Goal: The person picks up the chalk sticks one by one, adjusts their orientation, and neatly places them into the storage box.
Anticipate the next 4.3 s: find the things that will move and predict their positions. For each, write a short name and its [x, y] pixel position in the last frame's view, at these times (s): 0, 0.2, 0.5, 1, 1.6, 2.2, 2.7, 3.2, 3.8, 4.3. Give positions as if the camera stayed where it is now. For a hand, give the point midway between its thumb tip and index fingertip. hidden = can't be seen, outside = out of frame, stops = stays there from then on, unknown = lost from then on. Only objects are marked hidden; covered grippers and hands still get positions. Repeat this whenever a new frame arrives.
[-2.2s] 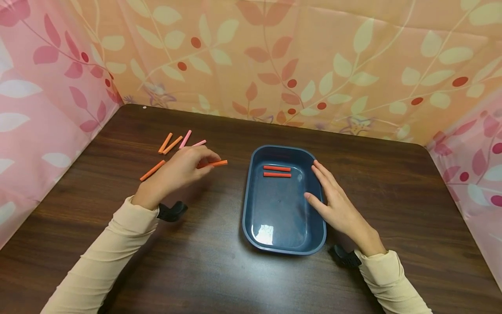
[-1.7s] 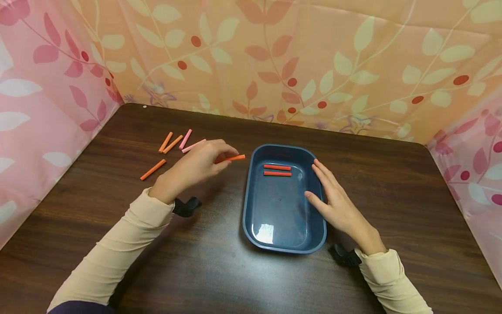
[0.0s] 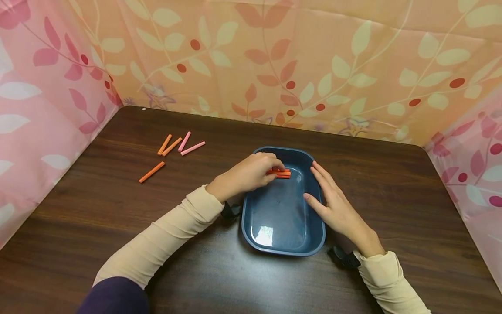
left hand: [281, 174] [283, 175] [283, 174] [283, 178] [282, 178] [284, 177] [283, 173] [269, 161] [246, 154] [226, 154]

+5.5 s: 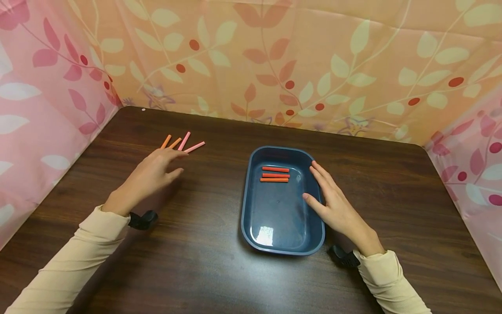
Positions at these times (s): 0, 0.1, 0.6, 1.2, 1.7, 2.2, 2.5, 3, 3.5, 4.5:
dark orange chalk stick: [152, 172] [152, 172] [152, 172] [154, 171] [154, 171] [159, 169] [164, 169] [172, 165] [178, 163] [197, 155]
left hand: [182, 163] [177, 163] [161, 167] [154, 169] [151, 171] [156, 170] [160, 169] [168, 165] [175, 163] [193, 156]

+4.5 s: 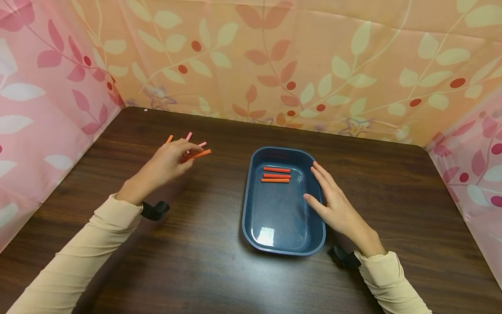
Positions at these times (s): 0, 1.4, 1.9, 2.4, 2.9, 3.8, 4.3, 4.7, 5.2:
dark orange chalk stick: [198, 155] [241, 160] [255, 162] [266, 167] [275, 172] [278, 177] [278, 181] stops
left hand: [194, 156] [239, 160] [253, 164] [265, 169] [274, 175] [278, 178] [277, 181] stops

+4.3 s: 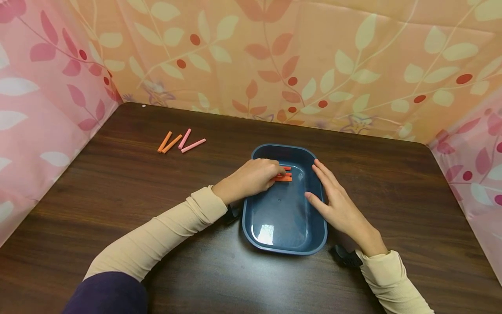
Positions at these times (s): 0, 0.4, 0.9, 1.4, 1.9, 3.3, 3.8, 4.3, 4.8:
left hand: [278, 179] [278, 180] [278, 180] [280, 178] [278, 172] [229, 146] [209, 139] [200, 137] [184, 134]

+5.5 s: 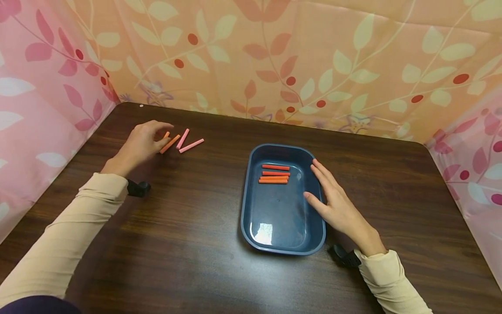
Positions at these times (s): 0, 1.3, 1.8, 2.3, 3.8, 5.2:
light orange chalk stick: [166, 136] [163, 139] [166, 136] [172, 135] [206, 138] [254, 155]
left hand: [168, 133] [158, 140] [160, 138] [168, 137] [201, 140] [251, 157]

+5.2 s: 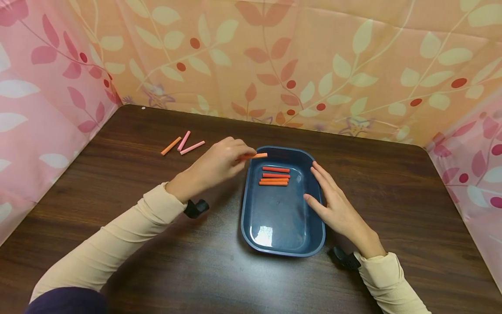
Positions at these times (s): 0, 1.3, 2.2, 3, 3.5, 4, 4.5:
light orange chalk stick: [254, 156] [279, 177] [279, 184] [275, 188] stops
left hand: [251, 159] [277, 180] [277, 185] [278, 186] [278, 178] [260, 164] [242, 158]

